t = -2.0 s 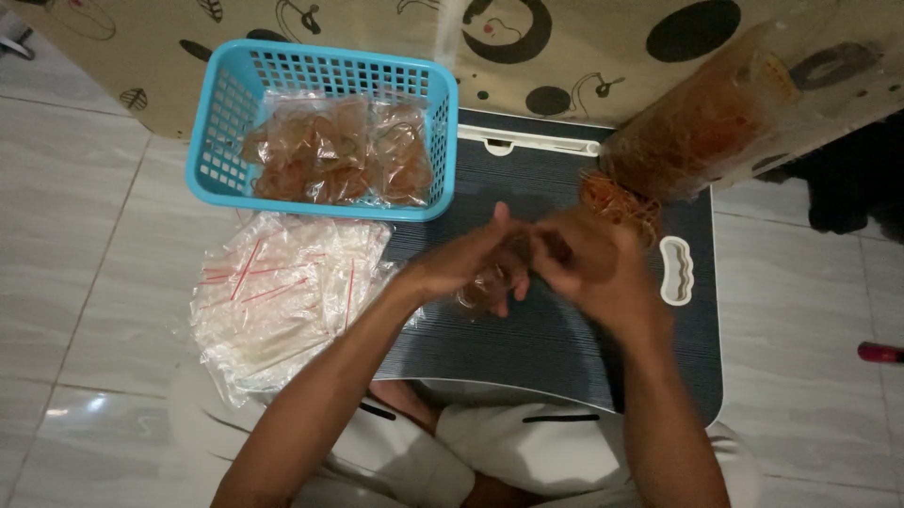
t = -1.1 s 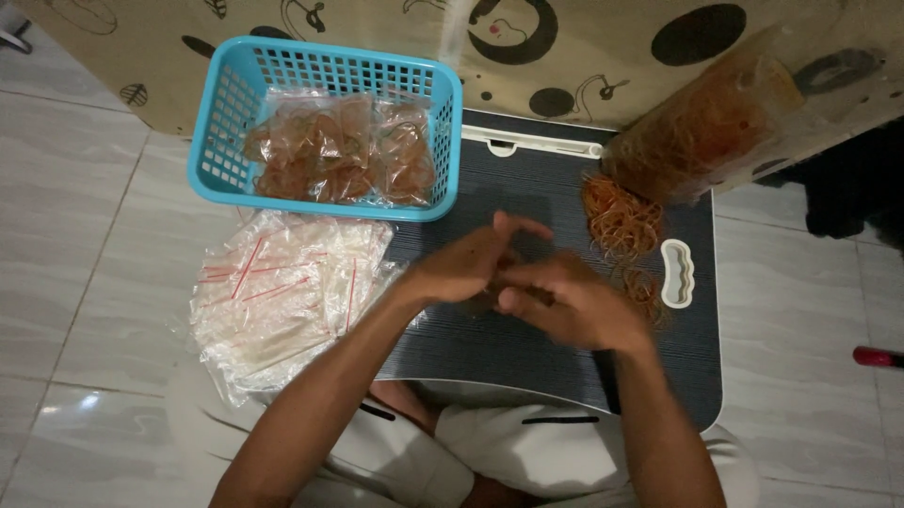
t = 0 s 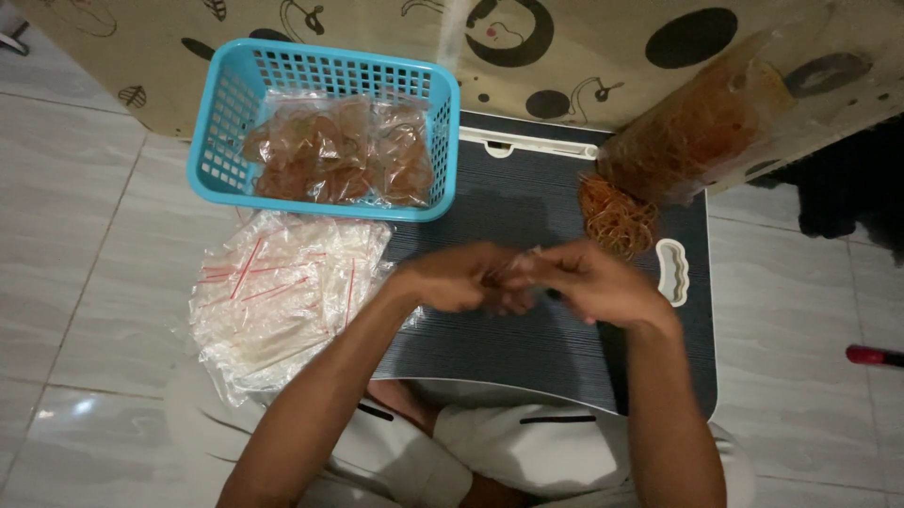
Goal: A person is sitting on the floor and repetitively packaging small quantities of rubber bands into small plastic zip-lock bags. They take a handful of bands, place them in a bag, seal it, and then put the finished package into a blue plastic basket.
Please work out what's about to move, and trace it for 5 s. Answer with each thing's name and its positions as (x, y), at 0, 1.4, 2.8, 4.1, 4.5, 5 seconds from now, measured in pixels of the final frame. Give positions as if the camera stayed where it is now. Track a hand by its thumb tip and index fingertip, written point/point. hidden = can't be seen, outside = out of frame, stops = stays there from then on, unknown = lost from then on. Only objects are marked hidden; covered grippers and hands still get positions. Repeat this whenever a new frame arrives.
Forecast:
small zip-lock bag filled with rubber bands: (508, 279) (522, 254) (379, 128) (349, 147) stops
small empty clear zip-lock bag: hidden hidden hidden (407, 280) (449, 240) (520, 200)
left hand: (513, 310)/(537, 294) (523, 228)/(534, 227) (413, 97)/(392, 75) (399, 278)/(390, 283) (448, 220)/(454, 216) (499, 178)/(499, 149)
right hand: (530, 264)/(515, 279) (539, 246)/(541, 233) (532, 220)/(536, 219) (525, 236)/(530, 224) (516, 237)/(512, 216) (543, 211)/(545, 207)

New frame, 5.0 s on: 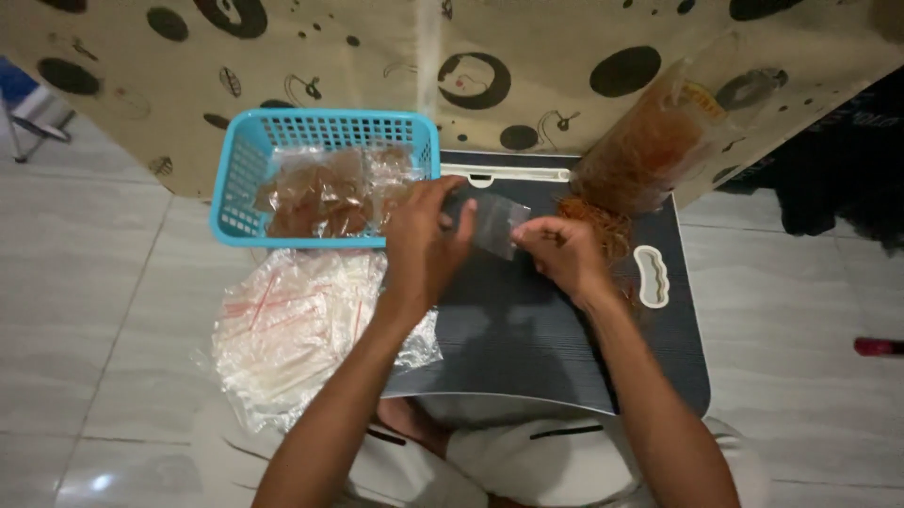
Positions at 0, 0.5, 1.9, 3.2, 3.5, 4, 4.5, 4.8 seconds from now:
small empty clear zip-lock bag: (493, 224) (501, 259) (507, 258) (502, 273) (499, 284) (499, 288) (493, 270) (490, 259)
left hand: (469, 206)/(466, 182) (524, 277)/(521, 216) (520, 269)/(521, 228) (520, 292)/(531, 242) (515, 300)/(531, 243) (497, 282)/(515, 243) (504, 293)/(504, 272) (512, 259)/(493, 260)
right hand: (517, 233)/(519, 229) (503, 252)/(508, 247) (512, 248)/(515, 244) (503, 303)/(483, 273) (499, 316)/(485, 293) (486, 324)/(496, 304) (482, 322)/(486, 305) (576, 248)/(569, 235)

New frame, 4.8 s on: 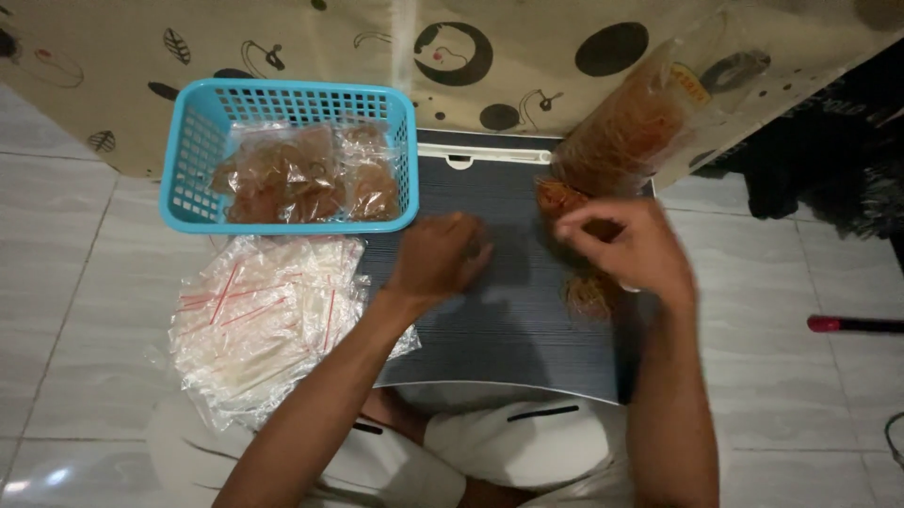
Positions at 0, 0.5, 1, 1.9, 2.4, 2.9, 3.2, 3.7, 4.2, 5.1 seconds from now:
small bunch of orange rubber bands: hidden hidden hidden hidden hidden hidden (575, 252) (486, 274) (472, 282) (472, 282)
left hand: (494, 247)/(473, 248) (489, 240)/(475, 242) (491, 236)/(475, 236) (487, 235)/(478, 234) stops
right hand: (560, 237)/(554, 222) (592, 261)/(592, 256) (603, 225)/(593, 218) (574, 226)/(564, 221) (617, 267)/(606, 259) (624, 248)/(629, 248) (587, 250)/(584, 247) (495, 272)/(497, 272) (614, 227)/(607, 228) (611, 238)/(605, 228)

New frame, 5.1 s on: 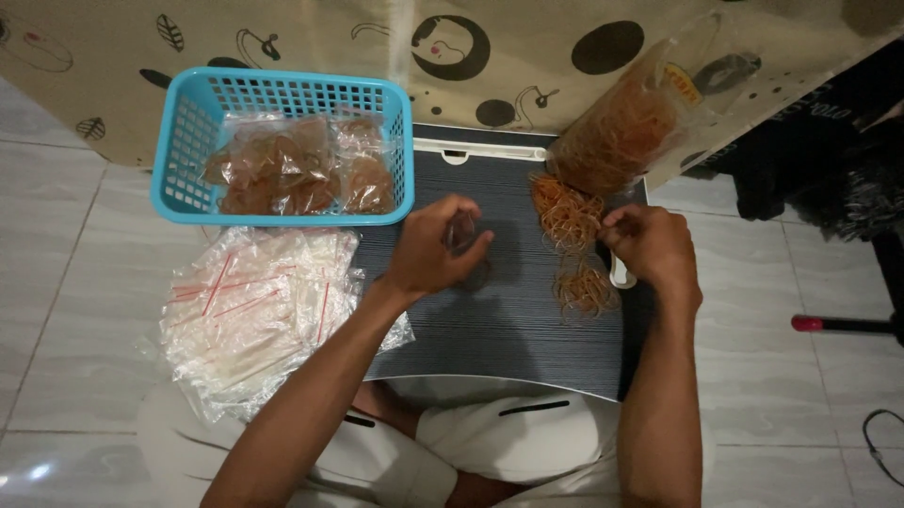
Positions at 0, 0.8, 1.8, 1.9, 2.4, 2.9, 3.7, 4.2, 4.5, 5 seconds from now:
right hand: (611, 234)/(605, 225) (483, 285)/(485, 282) (599, 261)/(593, 255) (596, 264)/(589, 256) (584, 265)/(587, 261) (592, 248)/(594, 240) (524, 246)/(522, 240) (581, 257)/(579, 252) (568, 261)/(573, 258) (587, 223)/(587, 225)

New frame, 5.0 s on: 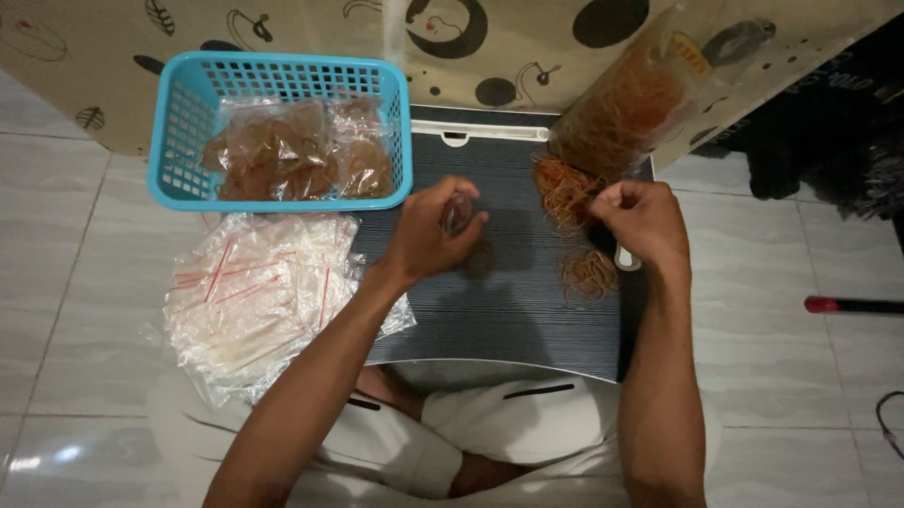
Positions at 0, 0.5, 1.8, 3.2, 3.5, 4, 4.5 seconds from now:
right hand: (595, 206)/(595, 208) (484, 256)/(491, 253) (604, 252)/(599, 246) (513, 245)/(507, 237) (611, 246)/(599, 237) (590, 259)/(584, 249) (585, 254)/(581, 246)

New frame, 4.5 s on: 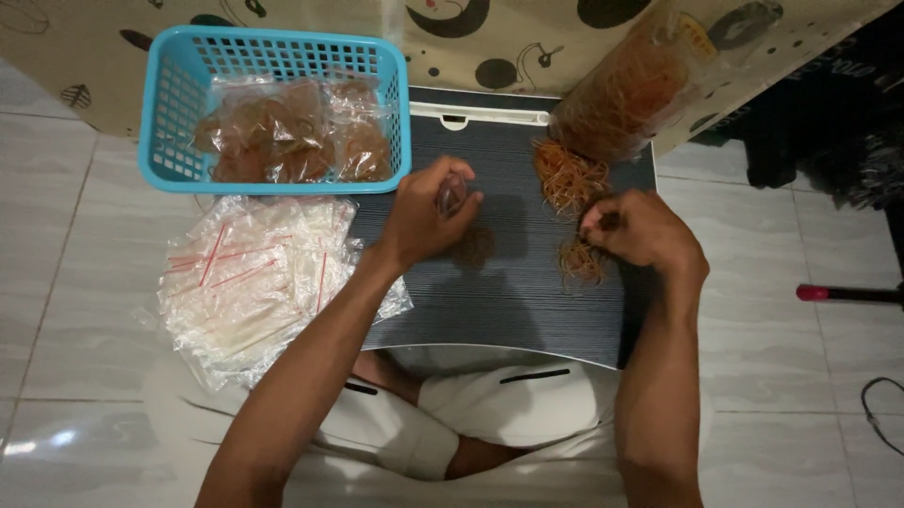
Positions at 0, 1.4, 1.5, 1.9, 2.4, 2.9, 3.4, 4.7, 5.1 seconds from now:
small empty clear zip-lock bag: (452, 195) (450, 197) (451, 198) (457, 208) (443, 206) (414, 202) (387, 155) (423, 190) (450, 215)
left hand: (480, 200)/(474, 184) (479, 198)/(474, 186) (479, 199)/(474, 187) (496, 214)/(489, 198) outside (500, 218)/(471, 159) (434, 147)/(414, 127) (470, 203)/(461, 169) (484, 237)/(485, 214)
right hand: (585, 239)/(581, 232) (509, 240)/(502, 230) (533, 237)/(527, 228) (595, 245)/(583, 232) (585, 250)/(580, 242) (581, 249)/(572, 241) (580, 221)/(579, 205) (594, 197)/(594, 197) (559, 202)/(565, 201)

